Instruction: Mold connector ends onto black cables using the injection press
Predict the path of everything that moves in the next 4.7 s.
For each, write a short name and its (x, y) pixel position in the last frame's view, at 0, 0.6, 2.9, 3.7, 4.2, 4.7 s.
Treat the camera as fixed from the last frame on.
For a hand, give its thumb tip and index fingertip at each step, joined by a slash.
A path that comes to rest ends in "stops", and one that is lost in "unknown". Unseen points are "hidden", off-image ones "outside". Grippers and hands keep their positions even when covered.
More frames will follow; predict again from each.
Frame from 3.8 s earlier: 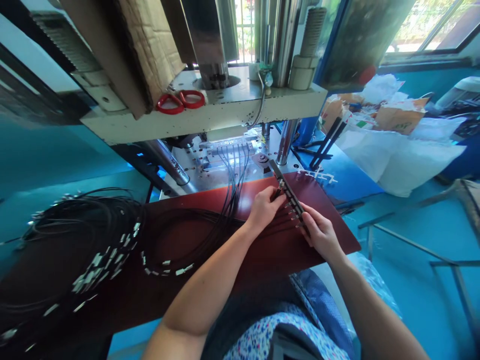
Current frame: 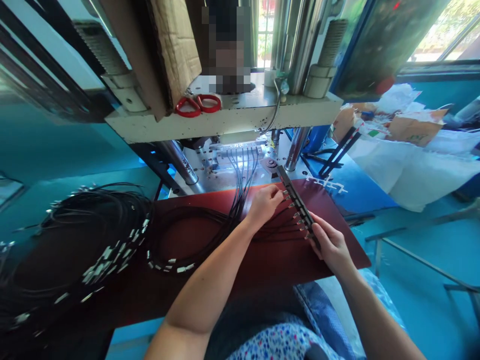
slotted metal fixture bar: (298, 205) (295, 204) (285, 208) stops
bundle of black cables: (233, 218) (233, 218) (235, 194) (241, 192) (237, 188) (243, 197)
bundle of black cables: (278, 228) (277, 228) (263, 219) stops
left hand: (282, 191)/(280, 201) (281, 193)/(283, 192) (251, 178)/(250, 177) (250, 178)/(250, 179) (250, 175)/(248, 175) (253, 174)/(262, 178)
right hand: (311, 223)/(304, 213) (308, 223)/(300, 212) (248, 141)/(252, 151) unknown

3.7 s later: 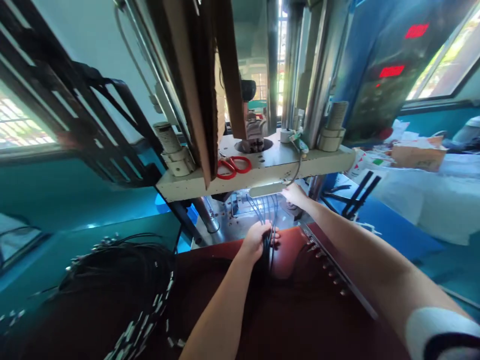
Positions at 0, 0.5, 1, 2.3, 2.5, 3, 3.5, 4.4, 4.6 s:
slotted metal fixture bar: (337, 270) (337, 270) (337, 270) (337, 270) (337, 270) (343, 271) (348, 272) hidden hidden
bundle of black cables: (268, 243) (264, 239) (273, 249) hidden outside outside hidden hidden hidden
bundle of black cables: (294, 272) (294, 272) (294, 272) (294, 272) (294, 272) (294, 272) (261, 273) (255, 221) (252, 224)
left hand: (273, 224)/(273, 225) (273, 221)/(270, 220) (279, 222)/(287, 226) unknown

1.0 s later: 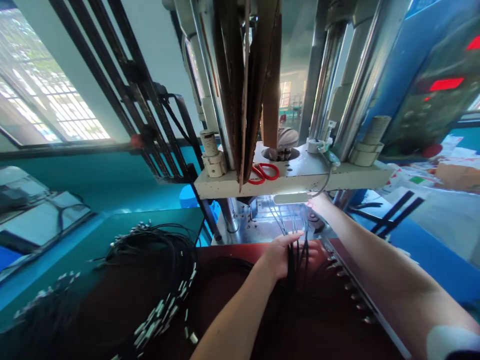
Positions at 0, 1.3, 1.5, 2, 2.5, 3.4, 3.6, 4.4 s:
slotted metal fixture bar: (361, 295) (361, 295) (361, 295) (371, 297) (380, 300) hidden hidden hidden
bundle of black cables: (293, 260) hidden outside outside hidden hidden hidden hidden
bundle of black cables: (317, 290) (317, 290) (317, 290) (317, 290) (277, 283) (274, 229) (271, 231) (263, 242)

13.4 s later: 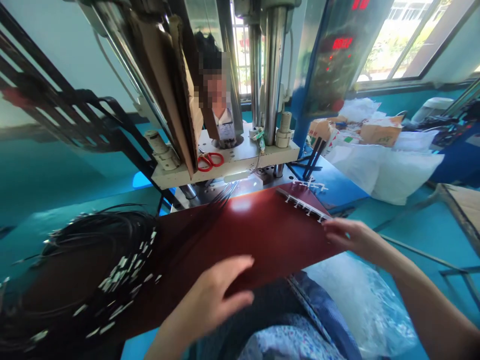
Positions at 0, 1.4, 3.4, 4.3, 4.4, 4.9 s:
slotted metal fixture bar: (306, 206) (316, 212) stops
bundle of black cables: hidden hidden (30, 352) (247, 228) (252, 240) (268, 250)
left hand: (246, 289)/(249, 261) (298, 215)/(287, 190) outside (233, 246)/(255, 234) (238, 258)/(258, 246) (278, 262)/(279, 255)

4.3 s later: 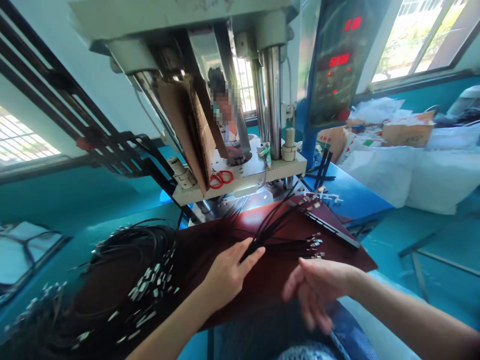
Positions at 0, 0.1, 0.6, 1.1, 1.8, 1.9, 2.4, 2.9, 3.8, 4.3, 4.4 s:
slotted metal fixture bar: (331, 228) (331, 228) (331, 228) (331, 228) (331, 228) (313, 217) (310, 213) (309, 213) (304, 219) (295, 226) (293, 226)
bundle of black cables: (255, 243) (260, 256) (274, 267) (296, 243) (290, 239) (285, 238) (288, 240) (291, 244) (314, 274) (292, 248) (291, 247)
left hand: (241, 261)/(262, 249) (246, 275)/(266, 263) (285, 281)/(288, 273) (305, 244)/(302, 251) (302, 232)/(299, 237) (297, 231)/(293, 237) (299, 234)/(295, 239) (292, 246)/(292, 249) (317, 276)/(316, 278) (304, 253)/(299, 260) (303, 253)/(299, 259)
right hand: (294, 259)/(285, 294) (296, 258)/(273, 253) (272, 259)/(259, 254) (300, 211)/(286, 210) (314, 223)/(308, 214) (330, 235)/(325, 226) (307, 242)/(317, 247) (301, 244)/(307, 243) (307, 232)/(306, 245) (304, 234)/(298, 254) (302, 234)/(298, 255)

